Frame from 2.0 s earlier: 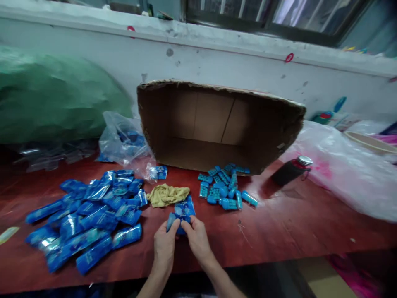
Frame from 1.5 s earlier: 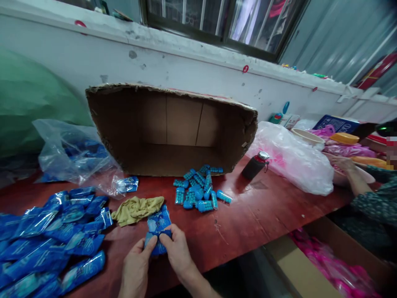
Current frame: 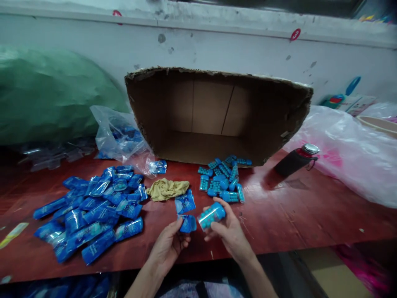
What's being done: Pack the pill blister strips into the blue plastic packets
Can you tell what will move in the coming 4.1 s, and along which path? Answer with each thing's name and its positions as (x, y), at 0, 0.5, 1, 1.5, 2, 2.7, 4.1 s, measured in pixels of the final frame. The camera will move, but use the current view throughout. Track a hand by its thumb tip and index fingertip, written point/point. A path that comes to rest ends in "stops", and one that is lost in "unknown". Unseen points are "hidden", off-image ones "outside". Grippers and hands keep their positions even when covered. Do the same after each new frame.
blue plastic packet: (187, 223) (186, 224) (183, 226) (178, 225) (181, 224) (181, 228) (150, 219)
turquoise pill blister strip: (212, 215) (203, 221) (195, 229) (185, 237) (187, 230) (185, 237) hidden
left hand: (184, 219)/(186, 224) (180, 220)/(183, 224) (181, 221)/(179, 220) (182, 220)/(184, 222) (186, 224)/(189, 228) (182, 228)/(188, 225) (155, 220)/(155, 215)
right hand: (213, 221)/(217, 199) (200, 229)/(208, 209) (192, 238)/(198, 222) (185, 235)/(189, 230) (184, 231)/(190, 230) (188, 242)/(183, 217) (166, 224)/(163, 212)

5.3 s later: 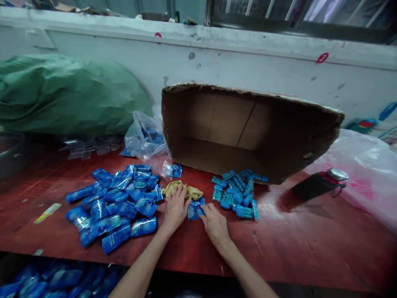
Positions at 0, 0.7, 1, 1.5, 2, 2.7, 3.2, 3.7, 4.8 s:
blue plastic packet: (195, 211) (190, 217) (187, 224) (191, 222) (189, 226) (185, 223) (187, 233) (186, 227) (188, 231)
turquoise pill blister strip: (218, 193) (218, 193) (218, 193) (218, 193) (217, 192) (211, 190) (205, 204) (211, 220) (212, 220)
left hand: (189, 199)/(189, 188) (193, 219)/(193, 219) (191, 222)/(189, 225) (193, 220)/(193, 224) (187, 223)/(186, 228) (182, 225)/(183, 230) (184, 227)/(184, 231) (183, 227)/(185, 232) (189, 228)/(190, 232)
right hand: (202, 213)/(200, 210) (199, 226)/(194, 226) (195, 223)/(197, 230) (198, 220)/(199, 232) (215, 196)/(216, 187) (212, 194)/(213, 181) (210, 209)/(207, 200) (212, 214)/(215, 208) (201, 224)/(201, 213)

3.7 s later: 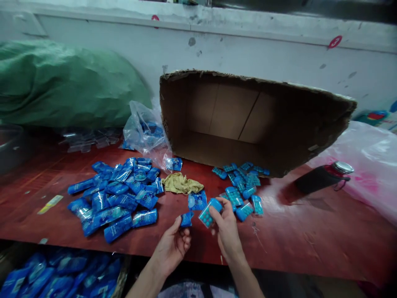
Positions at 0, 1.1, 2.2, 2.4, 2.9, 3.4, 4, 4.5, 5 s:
blue plastic packet: (185, 219) (187, 223) (188, 224) (186, 220) (187, 218) (186, 218) (186, 220) (185, 220) (190, 228)
turquoise pill blister strip: (210, 213) (211, 212) (207, 212) (210, 212) (205, 218) (201, 222) (198, 225) (193, 230) (197, 240)
left hand: (183, 219)/(185, 224) (188, 220)/(189, 224) (183, 220)/(183, 226) (182, 219)/(182, 223) (183, 217)/(182, 221) (181, 216)/(182, 220) (185, 217)/(186, 217) (189, 219)/(189, 221) (192, 233)/(201, 226)
right hand: (211, 206)/(215, 201) (200, 216)/(201, 206) (211, 218)/(208, 207) (210, 217)/(207, 209) (206, 224)/(203, 214) (204, 232)/(197, 222) (198, 237)/(194, 222) (195, 238)/(193, 221) (194, 260)/(192, 217)

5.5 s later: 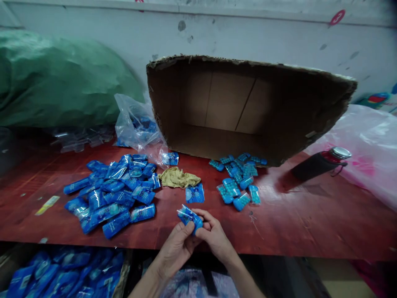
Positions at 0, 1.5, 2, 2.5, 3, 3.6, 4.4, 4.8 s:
blue plastic packet: (190, 219) (186, 216) (180, 215) hidden hidden hidden hidden hidden
blue plastic packet: hidden hidden hidden (193, 196) (194, 195) (192, 197) (186, 205) (193, 205)
left hand: (194, 222)/(201, 219) (190, 213)/(194, 220) (185, 216)/(188, 214) (140, 190)/(144, 184) (177, 200)/(176, 199) (154, 198)/(156, 191) (182, 199)/(184, 199) (184, 175)/(185, 173)
right hand: (194, 233)/(191, 212) (189, 230)/(187, 217) (185, 229)/(182, 209) (191, 181)/(192, 178) (202, 197)/(199, 200) (199, 193)/(197, 195) (191, 201)/(194, 208) (200, 199)/(204, 208)

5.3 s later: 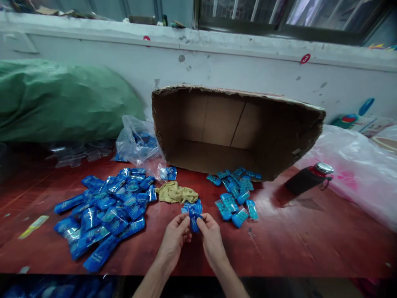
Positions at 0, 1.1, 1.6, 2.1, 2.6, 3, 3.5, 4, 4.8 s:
blue plastic packet: (193, 220) (188, 226) (185, 230) (182, 224) (184, 227) (185, 229) (183, 234) (188, 241) (186, 235)
turquoise pill blister strip: (223, 209) (223, 209) (219, 210) (209, 223) (200, 232) (198, 236) (191, 241) (193, 251) hidden
left hand: (189, 218)/(189, 217) (189, 222)/(189, 226) (182, 226)/(182, 232) (179, 223)/(178, 228) (179, 223)/(179, 228) (181, 224)/(181, 226) (182, 229)/(185, 225) (189, 236)/(194, 229) (189, 232)/(192, 230)
right hand: (197, 218)/(197, 221) (193, 219)/(194, 231) (221, 212)/(220, 209) (205, 221)/(206, 219) (197, 233)/(196, 226) (196, 229)/(195, 226) (193, 248)/(190, 223) (193, 264)/(187, 223) (195, 243)/(189, 224)

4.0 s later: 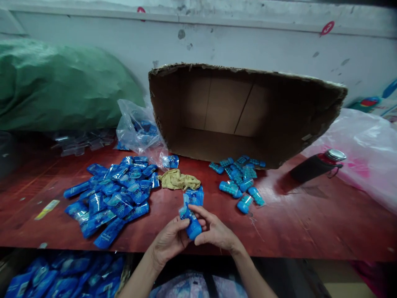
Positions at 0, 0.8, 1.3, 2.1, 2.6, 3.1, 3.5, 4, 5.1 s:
blue plastic packet: (190, 223) (188, 218) (187, 217) (187, 217) (185, 217) (188, 219) (186, 221) (188, 225) (164, 203)
left hand: (191, 219)/(196, 213) (191, 216)/(194, 214) (191, 218)/(194, 214) (181, 210)/(185, 212) (186, 216)/(188, 217) (190, 220)/(194, 216) (188, 217)/(188, 218) (190, 223)/(194, 218) (164, 201)/(171, 200)
right hand: (194, 244)/(188, 208) (196, 226)/(191, 208) (195, 226)/(192, 206) (193, 223)/(195, 214) (191, 230)/(191, 219) (193, 233)/(193, 211) (194, 227)/(194, 216) (194, 235)/(192, 215) (194, 216)/(191, 207)

